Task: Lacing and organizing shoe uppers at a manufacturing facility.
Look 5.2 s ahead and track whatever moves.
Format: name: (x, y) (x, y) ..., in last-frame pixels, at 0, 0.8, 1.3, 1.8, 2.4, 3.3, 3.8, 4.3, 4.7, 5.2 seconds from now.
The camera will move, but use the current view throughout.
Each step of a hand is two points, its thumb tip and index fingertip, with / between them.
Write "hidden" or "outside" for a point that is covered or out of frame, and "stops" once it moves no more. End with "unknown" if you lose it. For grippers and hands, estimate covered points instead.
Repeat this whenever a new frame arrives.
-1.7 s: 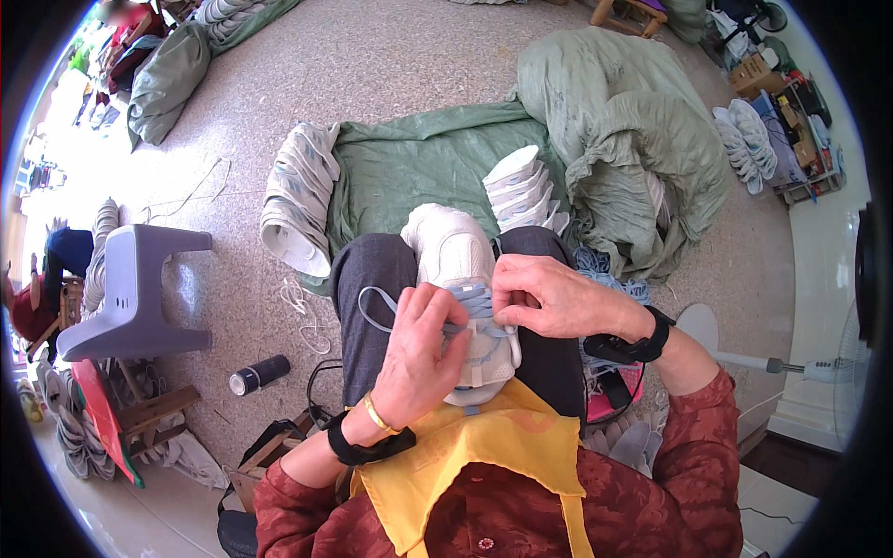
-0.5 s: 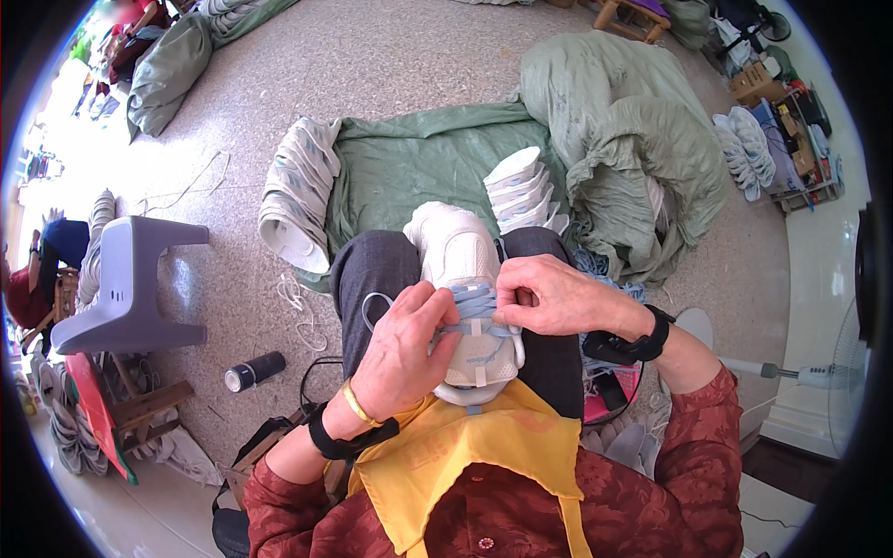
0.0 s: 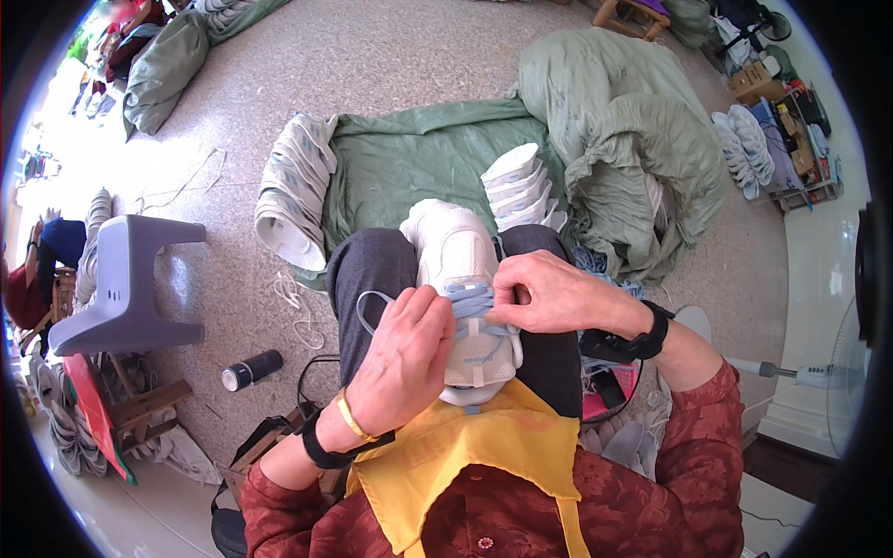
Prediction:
left hand: (440, 338)/(444, 329) (423, 344)/(424, 336) (419, 349)/(421, 341) (419, 344)/(420, 338) (419, 353)/(415, 345) (379, 289)/(369, 289) (433, 346)/(415, 326) (438, 349)/(431, 337) (427, 334)/(427, 322) (477, 353)/(479, 337)
right hand: (490, 319)/(508, 311) (494, 317)/(505, 308) (488, 314)/(510, 303) (492, 317)/(504, 302) (517, 336)/(516, 323) (489, 347)/(491, 337) (487, 341)/(489, 333) (456, 342)/(458, 331) (491, 360)/(499, 354) (520, 392)/(527, 382)

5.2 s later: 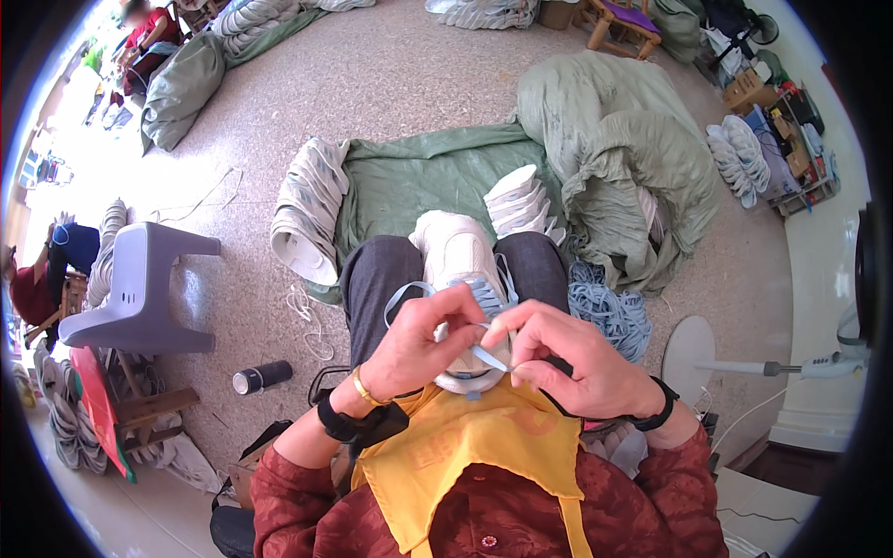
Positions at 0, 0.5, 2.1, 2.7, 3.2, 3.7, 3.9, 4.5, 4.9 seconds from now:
left hand: (477, 343)/(479, 327) (349, 374)/(340, 374) (438, 350)/(427, 341) (439, 351)/(424, 350) (346, 389)/(337, 383) (307, 381)/(286, 364) (319, 381)/(298, 370) (297, 358)/(292, 356) (258, 358)/(253, 355)
right hand: (515, 368)/(521, 359) (664, 322)/(663, 327) (584, 294)/(586, 280) (530, 299)/(527, 291) (523, 322)/(522, 311) (530, 342)/(531, 332) (537, 335)/(539, 329) (617, 310)/(616, 307) (657, 307)/(654, 305)

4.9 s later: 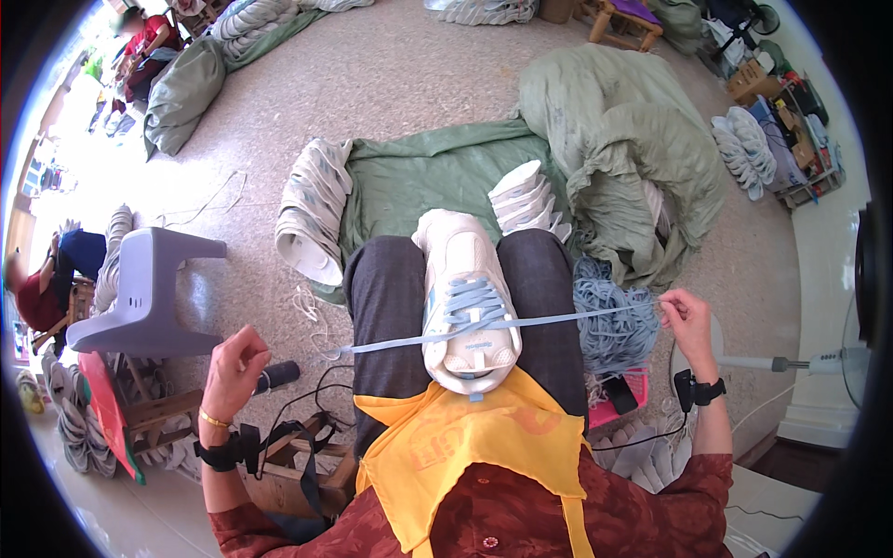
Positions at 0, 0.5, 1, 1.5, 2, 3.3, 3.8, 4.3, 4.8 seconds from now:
left hand: (263, 360)/(257, 357) (350, 363)/(348, 355) (273, 347)/(267, 344) (252, 345)/(248, 342) (287, 253)/(285, 257) (416, 335)/(407, 333) (427, 327)/(417, 322) (435, 328)/(423, 329) (435, 323)/(416, 321)
right hand: (664, 303)/(661, 301) (652, 307)/(650, 305) (666, 292)/(663, 288) (645, 297)/(646, 299) (626, 209)/(618, 214) (520, 313)/(527, 314) (517, 317)/(524, 315) (535, 332)/(551, 328) (522, 329)/(523, 315)

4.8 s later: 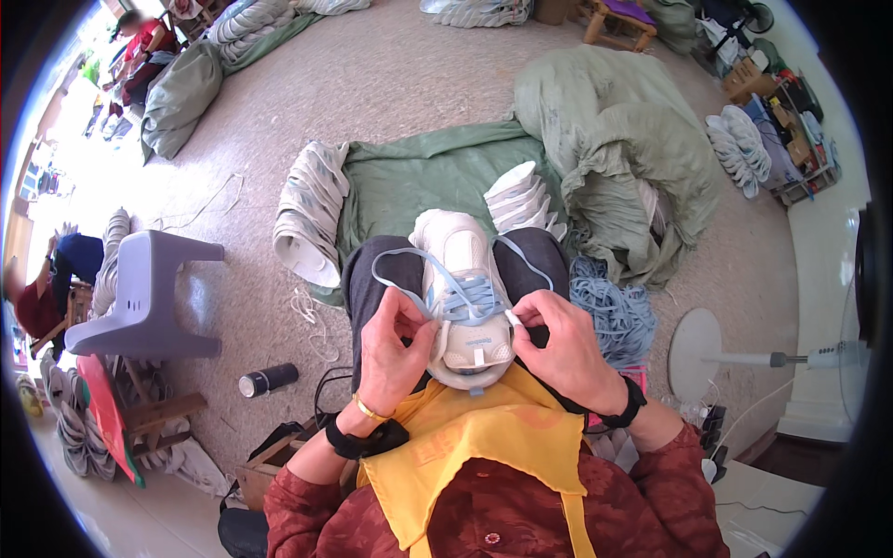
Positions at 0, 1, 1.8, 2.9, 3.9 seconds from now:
left hand: (434, 321)/(415, 320) (438, 342)/(432, 329) (494, 363)/(503, 347) (428, 321)/(423, 314) (441, 339)/(426, 340)
right hand: (520, 327)/(521, 312) (459, 337)/(463, 327) (523, 368)/(532, 361) (517, 319)/(511, 308) (513, 335)/(510, 326)

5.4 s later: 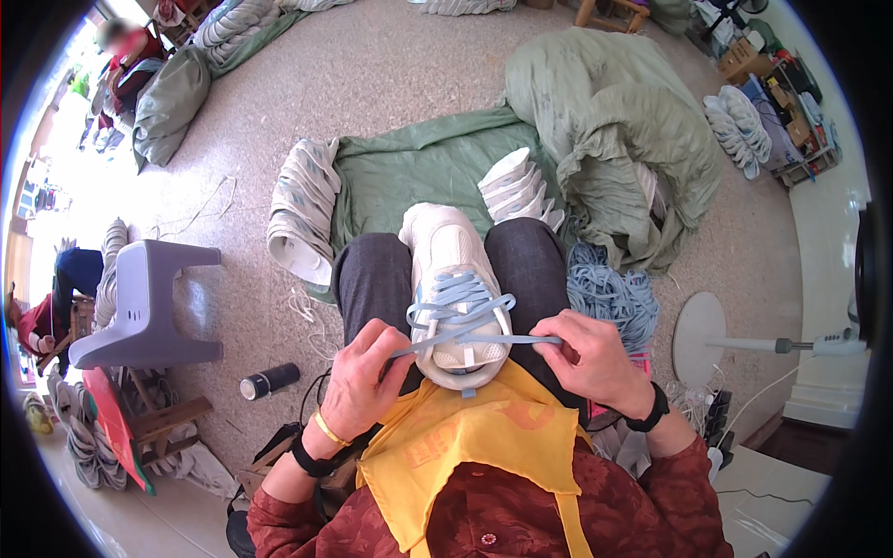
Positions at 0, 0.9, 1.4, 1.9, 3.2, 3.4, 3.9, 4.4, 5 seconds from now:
left hand: (408, 358)/(402, 350) (384, 353)/(377, 352) (328, 355)/(322, 354) (296, 348)/(291, 348) (399, 314)/(386, 316) (406, 337)/(398, 337) (403, 344)/(396, 343) (396, 338)/(390, 338) (405, 342)/(395, 340)
right hand: (540, 347)/(538, 332) (574, 323)/(574, 318) (605, 302)/(601, 292) (599, 298)/(600, 294) (512, 314)/(510, 311) stops

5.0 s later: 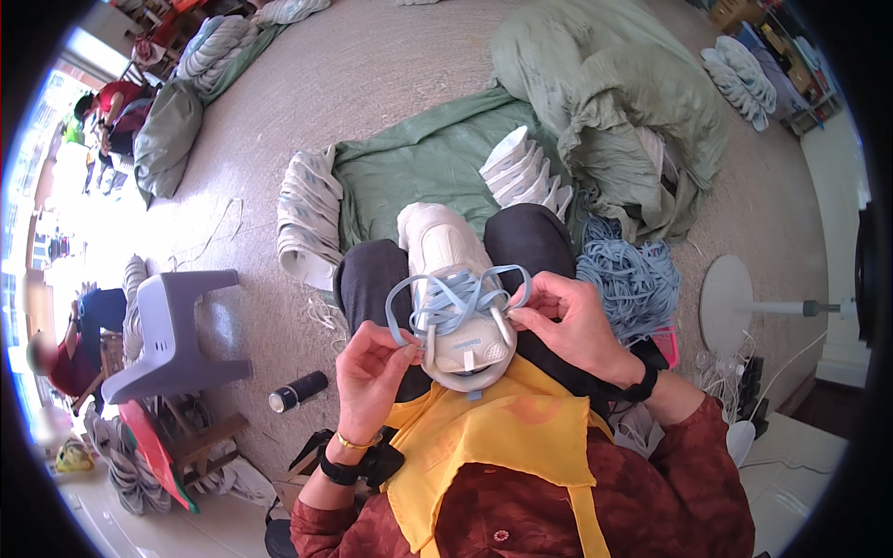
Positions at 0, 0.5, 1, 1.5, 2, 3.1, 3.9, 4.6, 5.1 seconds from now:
left hand: (410, 348)/(399, 347) (422, 343)/(413, 344) (423, 341)/(416, 341) (420, 343)/(413, 339) (433, 352)/(417, 344) (423, 345)/(417, 337) stops
right hand: (512, 312)/(513, 307) (520, 311)/(522, 303) (520, 310)/(522, 303) (521, 305)/(522, 298) (523, 316)/(533, 305) (505, 324)/(502, 323) (443, 345)/(454, 339) (516, 307)/(515, 294) (517, 313)/(524, 309)

